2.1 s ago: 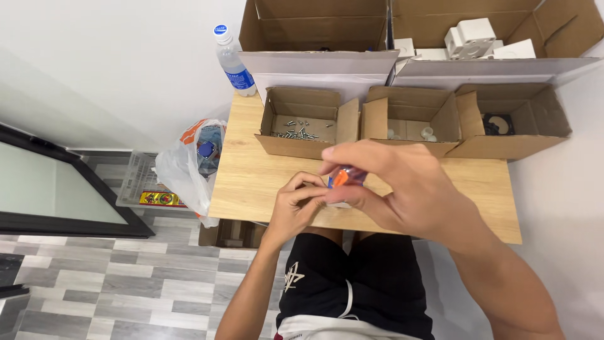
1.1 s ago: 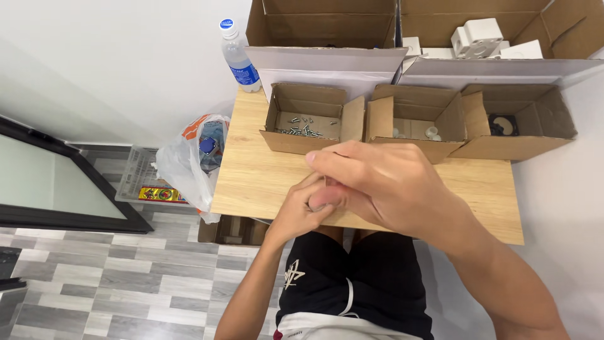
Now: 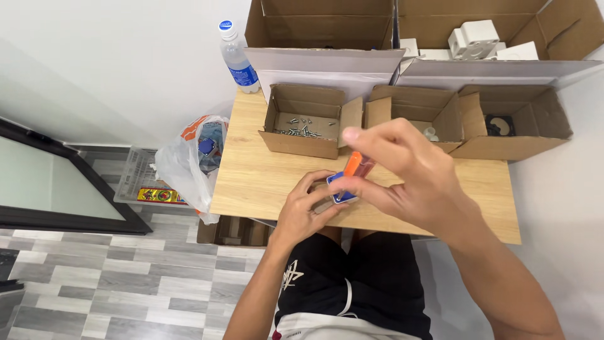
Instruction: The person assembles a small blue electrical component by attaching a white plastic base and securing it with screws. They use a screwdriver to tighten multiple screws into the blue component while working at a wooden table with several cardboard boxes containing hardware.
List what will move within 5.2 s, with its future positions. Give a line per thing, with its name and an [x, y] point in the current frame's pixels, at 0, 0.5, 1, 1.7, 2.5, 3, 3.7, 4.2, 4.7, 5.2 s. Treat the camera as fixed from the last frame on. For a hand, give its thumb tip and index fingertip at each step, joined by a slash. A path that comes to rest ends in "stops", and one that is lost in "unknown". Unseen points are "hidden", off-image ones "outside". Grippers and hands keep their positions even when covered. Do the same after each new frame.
orange-handled screwdriver: [355, 168] [354, 176] [348, 183] [348, 176] [350, 175] [347, 172] [346, 180] [348, 173] stops
right hand: [333, 186]/[352, 137] [333, 196]/[350, 154] [327, 189]/[337, 160] [349, 185]/[333, 152] [336, 190]/[345, 149] [346, 185]/[341, 148] [332, 191]/[337, 156] [326, 181]/[341, 143] [329, 180]/[342, 140] [332, 180]/[341, 145]

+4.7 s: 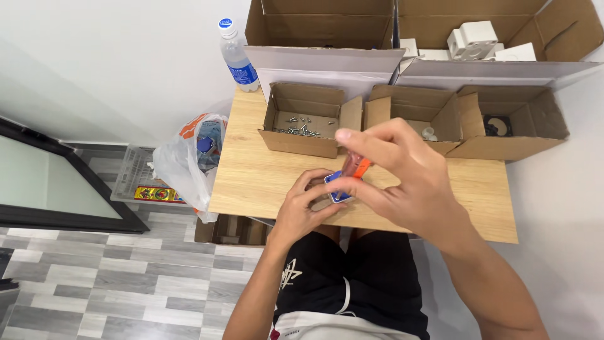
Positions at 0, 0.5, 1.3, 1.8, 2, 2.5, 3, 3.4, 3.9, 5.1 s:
orange-handled screwdriver: [354, 169] [351, 171] [352, 170] [353, 168] [351, 168] [354, 166] [350, 175] [349, 175] [354, 177] [341, 186]
right hand: [330, 179]/[344, 138] [332, 179]/[342, 143] [334, 174]/[344, 145] [336, 170]/[345, 142] [344, 178]/[341, 135] [349, 178]/[347, 129] [332, 193]/[342, 144] [326, 190]/[343, 148] [334, 186]/[353, 154] [346, 190]/[343, 141]

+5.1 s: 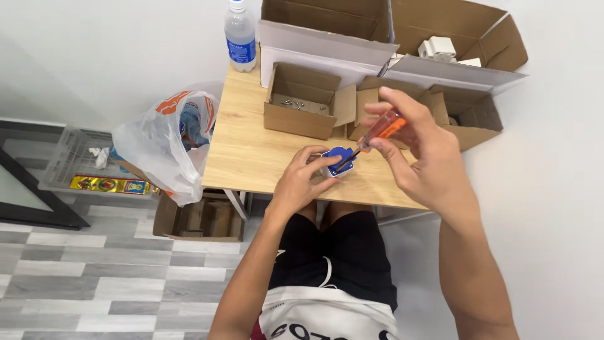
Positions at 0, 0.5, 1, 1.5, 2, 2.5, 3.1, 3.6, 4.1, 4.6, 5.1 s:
orange-handled screwdriver: [374, 135] [378, 138] [396, 134] [396, 131] [390, 122] [420, 110] [415, 143] [398, 151] [378, 112] [365, 104] [375, 104]
left hand: [339, 182]/[339, 159] [340, 182]/[340, 159] [344, 180]/[344, 157] [346, 177]/[346, 150] [345, 174]/[343, 150] [346, 172]/[340, 148] stops
right hand: [375, 141]/[383, 94] [373, 146]/[385, 102] [381, 146]/[397, 110] [383, 143]/[395, 107] [378, 132]/[385, 96] [417, 117]/[419, 86] [452, 159]/[445, 156] [428, 162]/[426, 156] [383, 121]/[397, 111] [368, 110]/[378, 102] [379, 110]/[392, 101]

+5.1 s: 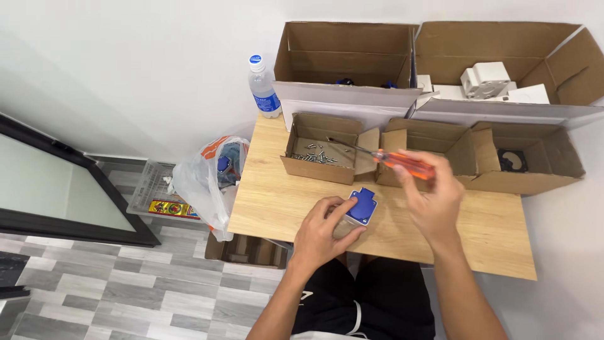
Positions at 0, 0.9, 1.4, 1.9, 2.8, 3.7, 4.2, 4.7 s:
orange-handled screwdriver: [389, 159] [414, 217] [413, 217] [415, 218] [421, 222] [420, 206] [383, 198] [373, 181]
small metal screw: [328, 140] [325, 201] [325, 203] [326, 203] [328, 204] [333, 207] stops
left hand: [360, 226]/[355, 199] [330, 208]/[329, 193] [331, 208]/[331, 199] [331, 208]/[331, 200] [331, 207]/[331, 200] [336, 211]/[335, 205] [340, 215]/[339, 208] [343, 218]/[336, 201]
right hand: [395, 164]/[408, 156] [451, 224]/[452, 215] [453, 224]/[453, 216] [455, 226]/[457, 217] [458, 234]/[463, 221] [449, 217]/[482, 193] [399, 209]/[420, 178] [389, 186]/[410, 151]

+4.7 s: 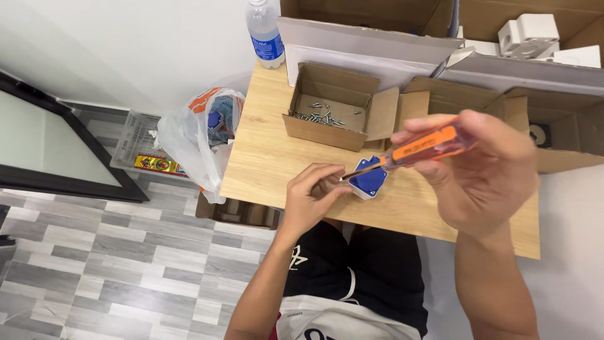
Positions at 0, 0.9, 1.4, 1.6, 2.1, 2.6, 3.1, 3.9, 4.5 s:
orange-handled screwdriver: [408, 154] [399, 157] [389, 159] [384, 158] [380, 156] [374, 150] [368, 151] [374, 152] [382, 158]
small metal screw: [340, 179] [354, 180] [353, 181] [352, 181] hidden hidden hidden hidden hidden
left hand: [350, 189]/[344, 170] [357, 191]/[352, 173] [357, 192]/[352, 174] [357, 191]/[352, 174] [357, 193]/[351, 174] [358, 193]/[353, 175] [364, 195]/[355, 173] [378, 204]/[364, 162] [377, 203]/[367, 161]
right hand: [425, 161]/[468, 119] [402, 167]/[437, 128] [390, 170]/[416, 134] [384, 168]/[406, 134] [358, 167]/[384, 134] [372, 150]/[381, 121] [366, 155]/[367, 119] [370, 158]/[373, 120] [359, 164]/[384, 120]

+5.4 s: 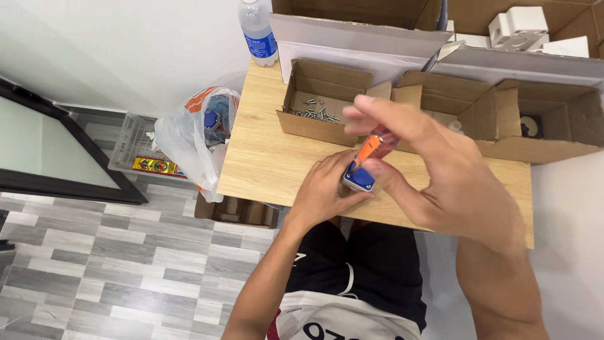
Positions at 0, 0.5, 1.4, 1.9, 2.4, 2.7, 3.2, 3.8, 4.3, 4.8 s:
orange-handled screwdriver: [372, 148] [377, 140] [390, 135] [386, 139] [382, 144] [369, 144] [374, 143] [374, 140] [382, 144] [391, 152]
right hand: [369, 159]/[362, 102] [370, 143]/[370, 96] [357, 135]/[386, 93] [360, 135]/[374, 106] [342, 154]/[374, 96] [372, 143]/[357, 111] [360, 150]/[365, 109] [377, 143]/[371, 102] [349, 148]/[378, 103] [354, 154]/[390, 122]

